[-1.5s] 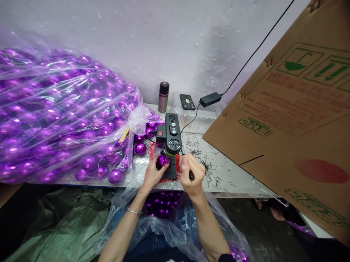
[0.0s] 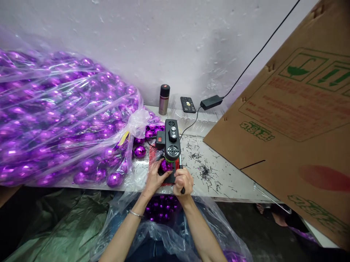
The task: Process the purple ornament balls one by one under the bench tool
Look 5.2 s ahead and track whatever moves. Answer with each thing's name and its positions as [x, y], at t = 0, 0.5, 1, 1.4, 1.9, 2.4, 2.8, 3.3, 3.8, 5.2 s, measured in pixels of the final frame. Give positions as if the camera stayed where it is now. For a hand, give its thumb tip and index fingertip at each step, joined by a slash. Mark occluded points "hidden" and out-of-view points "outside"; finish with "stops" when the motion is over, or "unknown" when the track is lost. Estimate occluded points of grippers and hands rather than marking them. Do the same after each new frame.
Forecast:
black drill press lever: [182, 186] [191, 177] [187, 183] [187, 182] [190, 177] [190, 179] [187, 183] [183, 184] [180, 186] [187, 181]
purple ornament ball: [140, 152] [140, 152] [139, 153] [147, 151] [153, 165] [167, 166] [167, 166] [167, 167] [166, 167] hidden
left hand: [170, 170]/[164, 159] [171, 176]/[163, 162] [146, 158]/[143, 150] [152, 152]/[147, 143] [155, 162]/[154, 157] [171, 170]/[165, 159] stops
right hand: [180, 180]/[174, 183] [186, 165]/[181, 179] [183, 171]/[178, 182] [183, 170]/[178, 181] [184, 164]/[182, 179] [184, 166]/[178, 177] [182, 173]/[177, 183] [182, 180]/[175, 186] [180, 181]/[175, 185] [183, 170]/[178, 181]

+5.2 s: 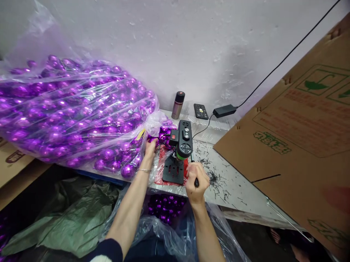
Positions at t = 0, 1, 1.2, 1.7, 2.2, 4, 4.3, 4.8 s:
purple ornament ball: [155, 142] [155, 142] [155, 142] [155, 142] [155, 142] hidden [164, 161] [174, 163]
right hand: [193, 168]/[187, 178] [194, 164]/[189, 175] [194, 165]/[189, 175] [191, 173]/[185, 181] [190, 178]/[183, 183] [194, 165]/[189, 176] [195, 161]/[191, 175] [195, 165]/[188, 174]

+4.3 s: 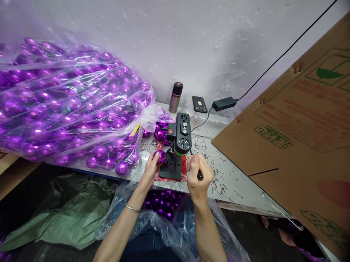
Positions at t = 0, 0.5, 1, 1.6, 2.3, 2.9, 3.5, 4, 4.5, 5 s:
black drill press lever: [199, 172] [198, 175] [196, 176] [190, 181] [184, 181] [197, 177] [194, 178] [198, 174] stops
purple ornament ball: [160, 157] [171, 159] [173, 161] [174, 161] [173, 162] [172, 190] hidden hidden hidden hidden
purple ornament ball: hidden hidden hidden hidden hidden hidden hidden [154, 148] [166, 161] [172, 166]
left hand: [159, 152]/[160, 152] [175, 164]/[170, 153] [176, 168]/[171, 155] [176, 168]/[172, 156] [176, 168]/[172, 156] [178, 203]/[173, 181] unknown
right hand: [193, 158]/[189, 173] [194, 162]/[186, 172] [192, 165]/[186, 174] [188, 175]/[181, 180] [186, 177]/[179, 180] [195, 163]/[187, 175] [192, 166]/[185, 178] [193, 160]/[188, 174] stops

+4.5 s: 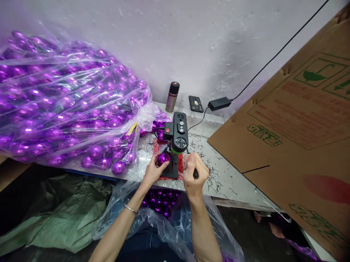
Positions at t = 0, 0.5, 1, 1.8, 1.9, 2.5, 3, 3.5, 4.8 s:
black drill press lever: [195, 171] [194, 172] [193, 174] [186, 177] [186, 177] [182, 178] [194, 173] [189, 176] [194, 172]
purple ornament ball: [163, 159] [169, 164] [170, 160] [170, 161] [170, 161] [170, 162] [171, 178] hidden hidden
purple ornament ball: hidden hidden [151, 139] [151, 139] [151, 139] [151, 139] [151, 139] [150, 139] [169, 160]
left hand: [169, 162]/[162, 154] [172, 170]/[168, 157] [173, 165]/[169, 154] [174, 166]/[169, 155] [174, 166]/[169, 155] [173, 165]/[169, 155] [172, 186]/[170, 171] [155, 141]/[150, 132] [172, 165]/[169, 154]
right hand: [190, 157]/[186, 171] [189, 159]/[184, 171] [190, 161]/[183, 170] [184, 173]/[178, 178] [184, 173]/[178, 178] [181, 174]/[176, 178] [190, 161]/[183, 171] [187, 165]/[181, 176] [189, 160]/[182, 170]

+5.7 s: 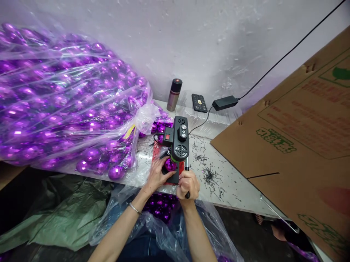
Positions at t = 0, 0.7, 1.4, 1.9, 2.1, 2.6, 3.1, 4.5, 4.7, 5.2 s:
black drill press lever: [187, 187] [199, 181] [193, 186] [196, 183] [199, 182] [198, 184] [197, 184] [187, 187] [186, 187] [198, 183]
purple ornament ball: hidden hidden hidden hidden [155, 156] [167, 161] [171, 164] [171, 165] [171, 165] [168, 181]
right hand: [186, 183]/[178, 185] [194, 168]/[186, 180] [190, 173]/[183, 185] [192, 169]/[186, 183] [193, 166]/[189, 182] [192, 169]/[185, 182] [192, 170]/[184, 181] [187, 184]/[179, 186] [185, 183]/[178, 187] [194, 168]/[187, 181]

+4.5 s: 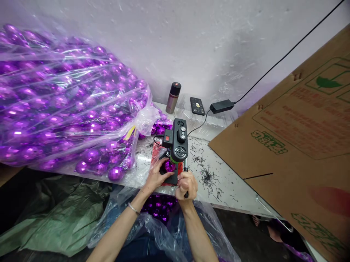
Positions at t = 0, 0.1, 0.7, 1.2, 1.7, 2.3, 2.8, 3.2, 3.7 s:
black drill press lever: [186, 187] [185, 187] [196, 182] [193, 184] [192, 185] [195, 183] [194, 183] [193, 186] [186, 187]
purple ornament ball: [170, 166] [170, 166] [167, 182] hidden hidden hidden hidden hidden hidden
left hand: [172, 172]/[169, 159] [172, 172]/[169, 160] [170, 193]/[165, 176] [148, 141]/[141, 132] unknown
right hand: [185, 184]/[178, 187] [184, 183]/[177, 187] [193, 168]/[186, 181] [190, 171]/[182, 183] [190, 172]/[183, 184] [191, 169]/[185, 182] [190, 171]/[183, 183] [190, 173]/[182, 183] [185, 181]/[177, 186]

